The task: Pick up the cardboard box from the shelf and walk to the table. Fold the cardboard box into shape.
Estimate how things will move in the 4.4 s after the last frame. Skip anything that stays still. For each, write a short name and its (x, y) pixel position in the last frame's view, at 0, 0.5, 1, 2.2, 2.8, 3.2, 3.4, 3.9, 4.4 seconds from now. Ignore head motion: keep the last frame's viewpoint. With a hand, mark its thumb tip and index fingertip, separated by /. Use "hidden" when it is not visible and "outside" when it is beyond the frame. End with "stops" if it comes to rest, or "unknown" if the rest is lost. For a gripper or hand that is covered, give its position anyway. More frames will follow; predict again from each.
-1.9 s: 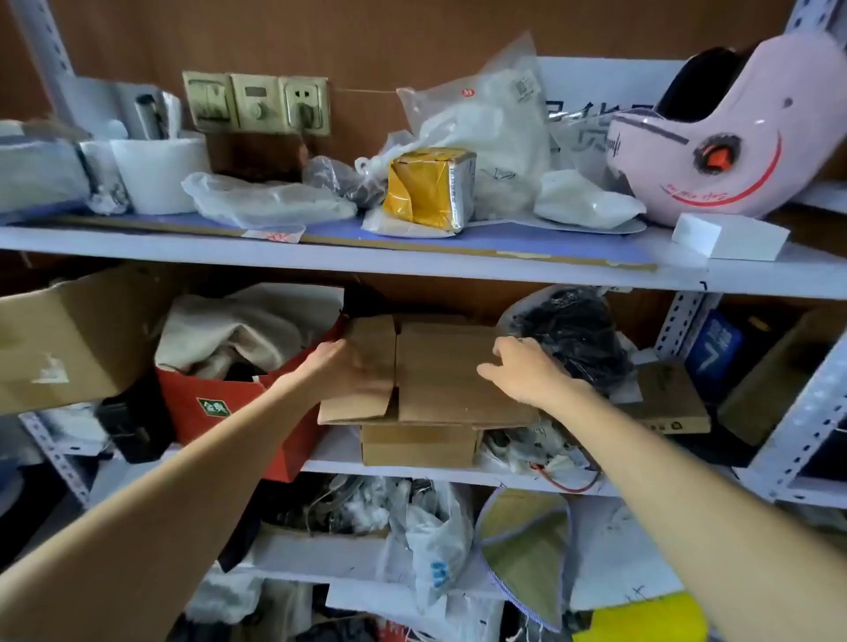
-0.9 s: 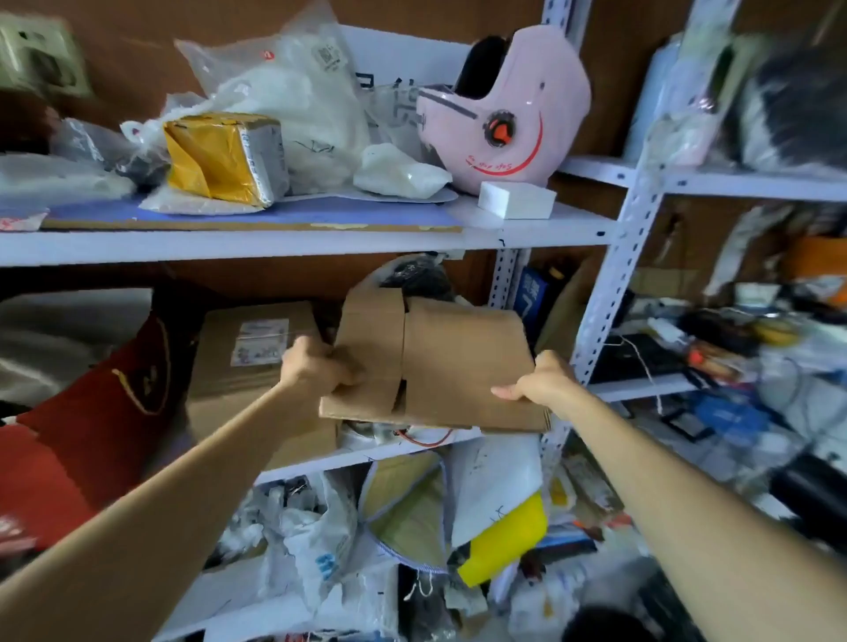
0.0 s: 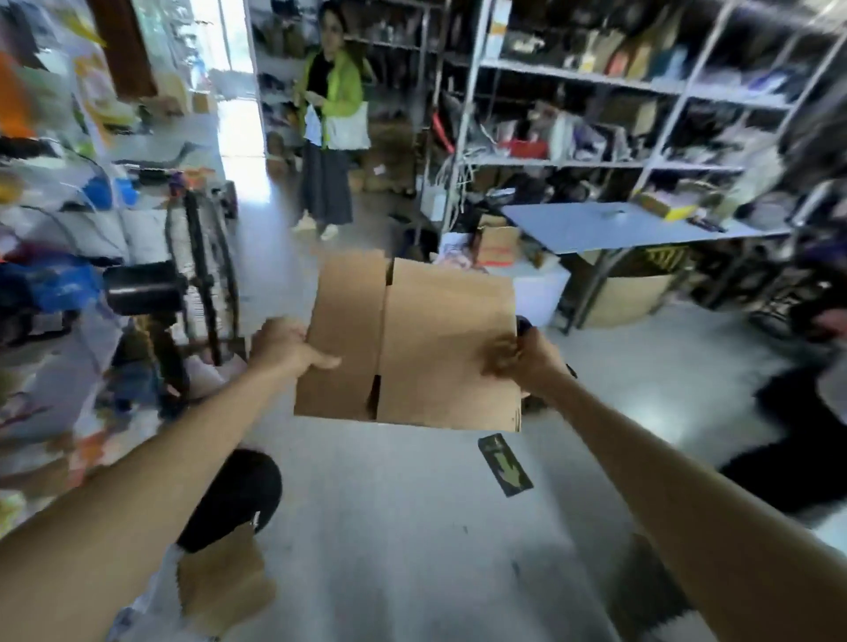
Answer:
brown cardboard box: (413, 343) (612, 341) (622, 282) (669, 217) (636, 205) (618, 209) (614, 217) stops
left hand: (356, 365)/(323, 353) (552, 346)/(534, 327) (576, 283)/(562, 267) (646, 221)/(636, 216) (624, 211)/(612, 209) (613, 204)/(597, 215) (613, 212)/(593, 226) stops
right hand: (480, 370)/(509, 351) (677, 383)/(701, 377) (663, 311)/(685, 302) (697, 230)/(707, 223) (655, 207)/(658, 204) (632, 211)/(635, 210) (628, 218)/(631, 217) (624, 225)/(628, 224) (625, 214)/(626, 214)

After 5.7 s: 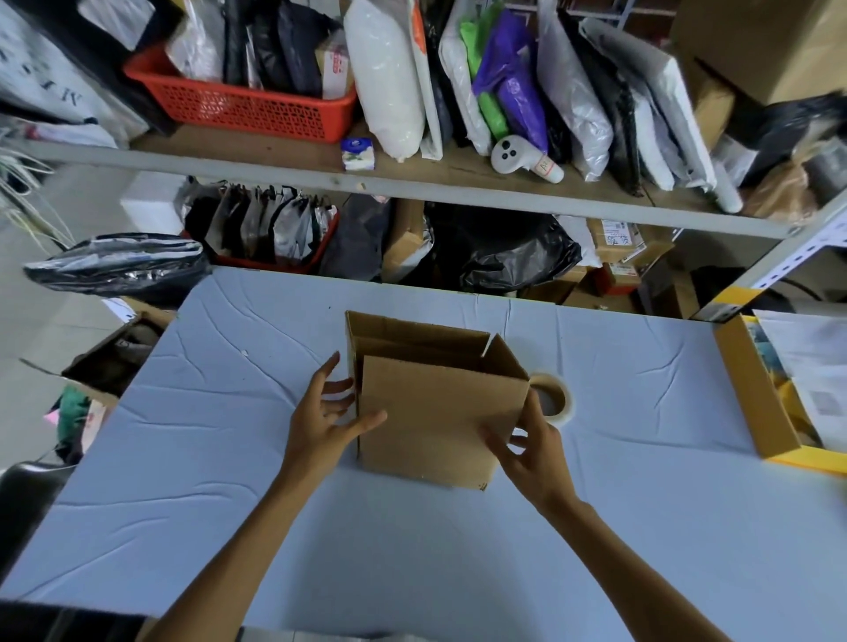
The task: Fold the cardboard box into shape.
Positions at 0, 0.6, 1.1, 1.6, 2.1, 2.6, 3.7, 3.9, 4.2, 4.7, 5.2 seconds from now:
brown cardboard box: (434, 404) (427, 411) (416, 416) (424, 419) (422, 420) (416, 420) (421, 425) (424, 411) (422, 409) stops
left hand: (381, 414)/(346, 359) (374, 427)/(345, 370) (366, 436)/(339, 384) (364, 438)/(349, 389) (365, 428)/(360, 400) (363, 421)/(350, 398) (369, 412)/(361, 390) (370, 405)/(366, 383) (370, 396)/(365, 383) (367, 391)/(358, 374) (366, 390)/(357, 362)
right hand: (483, 428)/(512, 377) (491, 423)/(510, 378) (470, 434)/(478, 390) (475, 452)/(489, 365) (475, 439)/(484, 373) (471, 428)/(474, 388) (478, 417)/(478, 389) (480, 403)/(485, 377) (475, 401)/(483, 374) (472, 396)/(478, 368) (479, 391)/(478, 362)

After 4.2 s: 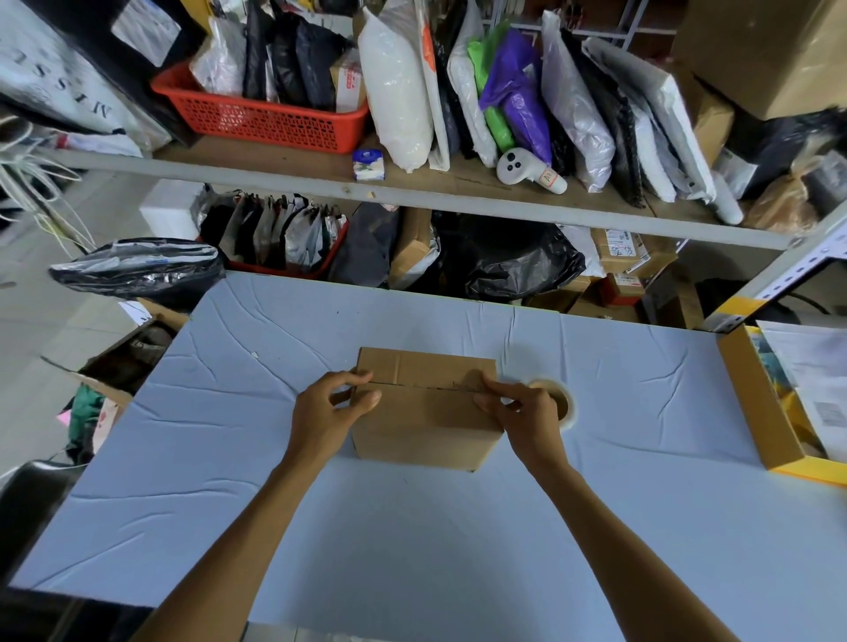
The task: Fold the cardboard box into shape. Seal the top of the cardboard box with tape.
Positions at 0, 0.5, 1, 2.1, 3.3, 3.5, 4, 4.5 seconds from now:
roll of clear packing tape: (553, 402) (553, 402) (553, 402) (553, 402) (546, 404) (545, 403) (553, 320) (490, 308)
left hand: (376, 394)/(372, 381) (374, 389)/(365, 372) (373, 388)/(364, 361) (373, 387)/(356, 341) (393, 364)/(374, 324) (392, 364)/(374, 324) (426, 332)/(408, 294) (460, 312)/(445, 302)
right hand: (478, 400)/(486, 375) (475, 396)/(481, 369) (482, 391)/(481, 363) (483, 389)/(491, 350) (543, 438)/(546, 413) (542, 431)/(544, 409) (550, 325)/(551, 308) (490, 326)/(490, 305)

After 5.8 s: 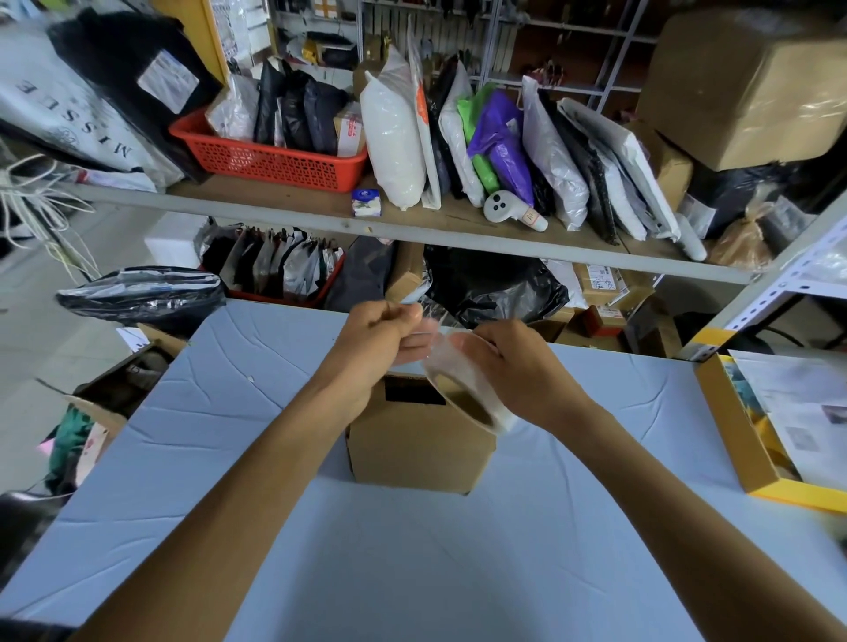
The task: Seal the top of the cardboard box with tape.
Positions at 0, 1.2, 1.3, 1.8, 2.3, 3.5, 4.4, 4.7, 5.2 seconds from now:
roll of clear packing tape: (468, 384) (475, 365) (472, 365) (524, 373) (533, 390) (528, 419) (515, 412) stops
left hand: (416, 306)/(426, 318) (411, 336)/(403, 334) (405, 332)/(405, 334) (368, 329)/(370, 331) (369, 356)/(371, 358) (373, 395)/(355, 386) (365, 395)/(350, 383) (361, 394)/(349, 384) (351, 376)/(344, 376)
right hand: (456, 332)/(490, 368) (472, 383)/(476, 338) (470, 384)/(476, 339) (518, 382)/(529, 351) (522, 393)/(522, 377) (481, 396)/(505, 389) (474, 400)/(498, 365) (472, 405)/(466, 372) (465, 405)/(463, 382)

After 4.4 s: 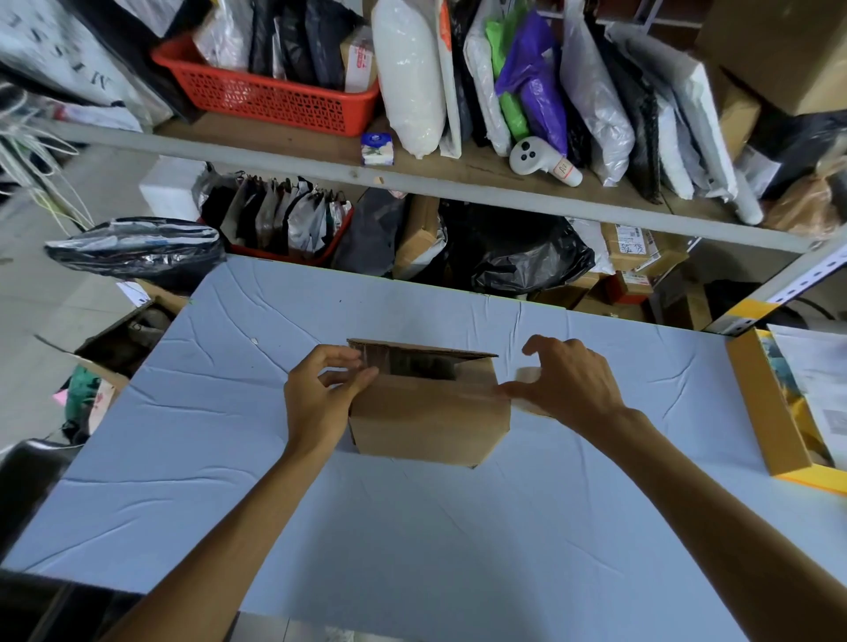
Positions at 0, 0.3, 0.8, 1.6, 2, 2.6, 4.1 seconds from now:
left hand: (374, 368)/(358, 355) (370, 367)/(357, 356) (359, 347)/(351, 347) (363, 350)/(352, 353) (363, 351)/(350, 351) (356, 355)/(337, 354) (349, 357)/(345, 355)
right hand: (494, 378)/(521, 339) (492, 383)/(485, 346) (484, 383)/(482, 356) (481, 376)/(501, 362) (476, 376)/(503, 356) (474, 377)/(499, 358) (474, 374)/(487, 366)

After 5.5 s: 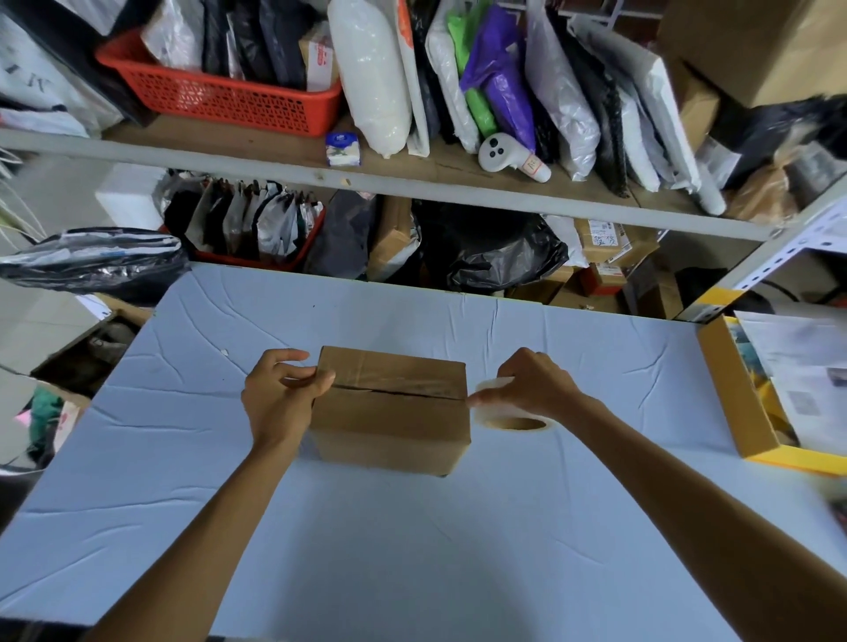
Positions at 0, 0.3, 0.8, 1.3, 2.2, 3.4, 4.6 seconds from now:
roll of clear packing tape: (512, 408) (505, 424) (531, 438) (534, 411) (517, 414) (517, 415) (535, 431)
left hand: (331, 375)/(309, 360) (328, 375)/(307, 360) (329, 374)/(306, 359) (319, 363)/(321, 367) (360, 389)/(407, 373) (422, 403)/(461, 385) (423, 396)/(455, 376)
right hand: (466, 396)/(500, 396) (483, 404)/(498, 415) (485, 410)/(530, 418) (509, 389)/(510, 382) (493, 396)/(494, 386) (492, 394)/(494, 383) (479, 414)/(485, 400)

